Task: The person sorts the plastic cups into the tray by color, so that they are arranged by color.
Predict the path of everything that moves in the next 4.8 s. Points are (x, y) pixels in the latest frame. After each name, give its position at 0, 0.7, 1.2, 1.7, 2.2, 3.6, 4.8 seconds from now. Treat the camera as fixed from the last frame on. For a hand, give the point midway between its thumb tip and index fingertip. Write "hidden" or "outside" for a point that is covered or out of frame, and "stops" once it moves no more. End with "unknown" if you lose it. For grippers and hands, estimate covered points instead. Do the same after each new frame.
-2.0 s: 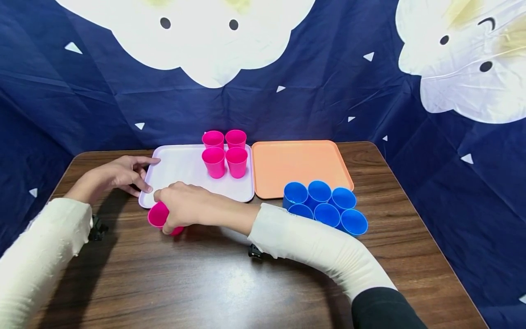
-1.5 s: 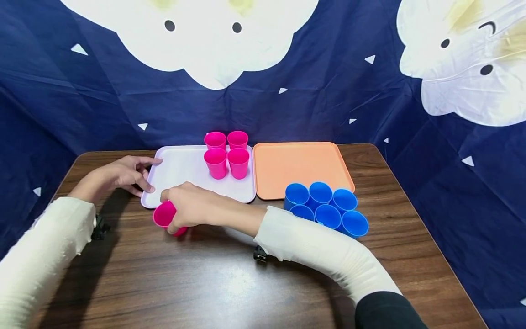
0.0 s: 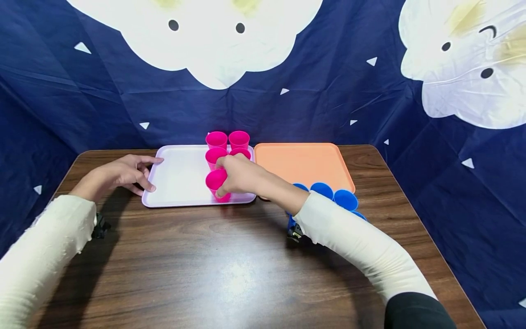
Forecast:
left hand: (147, 177) (147, 177) (147, 177) (148, 177) (149, 174) (130, 178) (199, 199)
right hand: (209, 183) (214, 181) (216, 180) (220, 177) (231, 172) (297, 160) (342, 163)

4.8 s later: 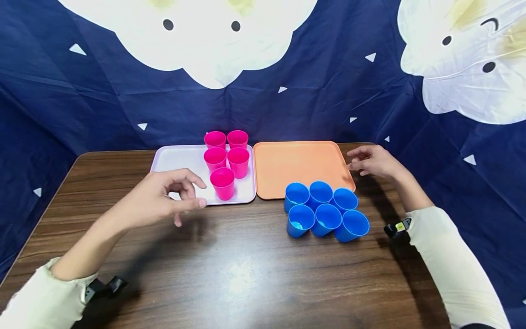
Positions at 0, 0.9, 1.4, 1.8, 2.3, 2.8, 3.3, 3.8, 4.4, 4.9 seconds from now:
blue plastic cup: (300, 220) (300, 220) (300, 220) (300, 220) (300, 220) (300, 220) (303, 220) (299, 223) (296, 225) (282, 221)
left hand: (196, 200) (248, 222) (268, 225) (280, 225) (286, 223) (291, 223) (293, 223) (290, 226) (292, 226) (280, 222)

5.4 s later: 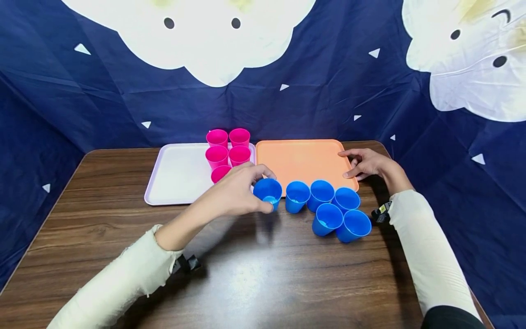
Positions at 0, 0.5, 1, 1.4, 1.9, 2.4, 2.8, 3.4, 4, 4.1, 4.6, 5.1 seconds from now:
blue plastic cup: (267, 194) (268, 174) (272, 160) (270, 154) (275, 152) (277, 148) (277, 143) (275, 142) (271, 140) stops
left hand: (266, 196) (267, 173) (271, 154) (272, 146) (275, 145) (276, 140) (276, 135) (277, 134) (276, 133) (275, 133) (275, 135) (278, 143)

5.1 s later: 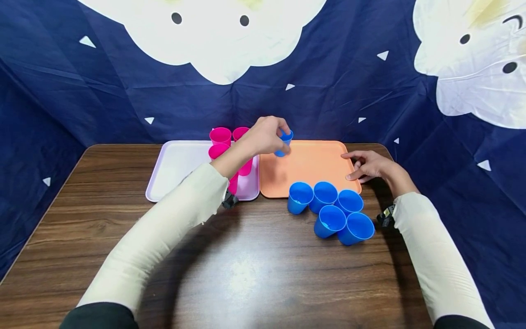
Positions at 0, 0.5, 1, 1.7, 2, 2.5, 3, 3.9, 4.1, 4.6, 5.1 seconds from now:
blue plastic cup: (300, 197) (300, 197) (300, 197) (300, 197) (300, 198) (299, 196) (303, 182) (308, 151) (309, 144) stops
left hand: (283, 143) (295, 163) (303, 184) (303, 196) (302, 197) (302, 192) (304, 178) (307, 146) (307, 140) stops

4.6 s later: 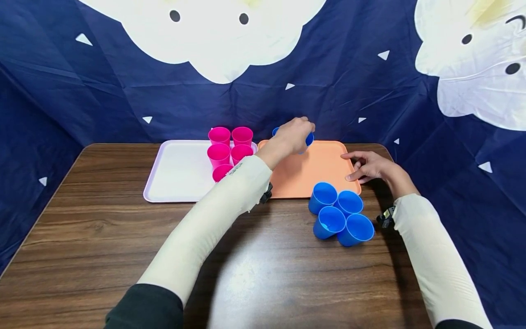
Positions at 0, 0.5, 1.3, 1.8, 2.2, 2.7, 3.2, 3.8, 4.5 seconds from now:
blue plastic cup: (323, 196) (323, 196) (323, 196) (323, 196) (323, 196) (323, 196) (323, 196) (322, 196) (321, 180)
left hand: (303, 137) (303, 138) (305, 137) (314, 144) (319, 157) (314, 180) (317, 196) (320, 197) (319, 177)

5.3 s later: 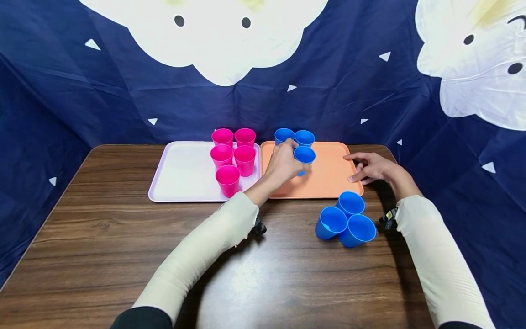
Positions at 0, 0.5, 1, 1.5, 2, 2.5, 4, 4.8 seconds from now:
blue plastic cup: (331, 223) (331, 223) (331, 223) (331, 223) (331, 223) (331, 223) (334, 222) (324, 210)
left hand: (297, 155) (299, 156) (301, 158) (298, 162) (297, 171) (311, 179) (334, 223) (323, 211)

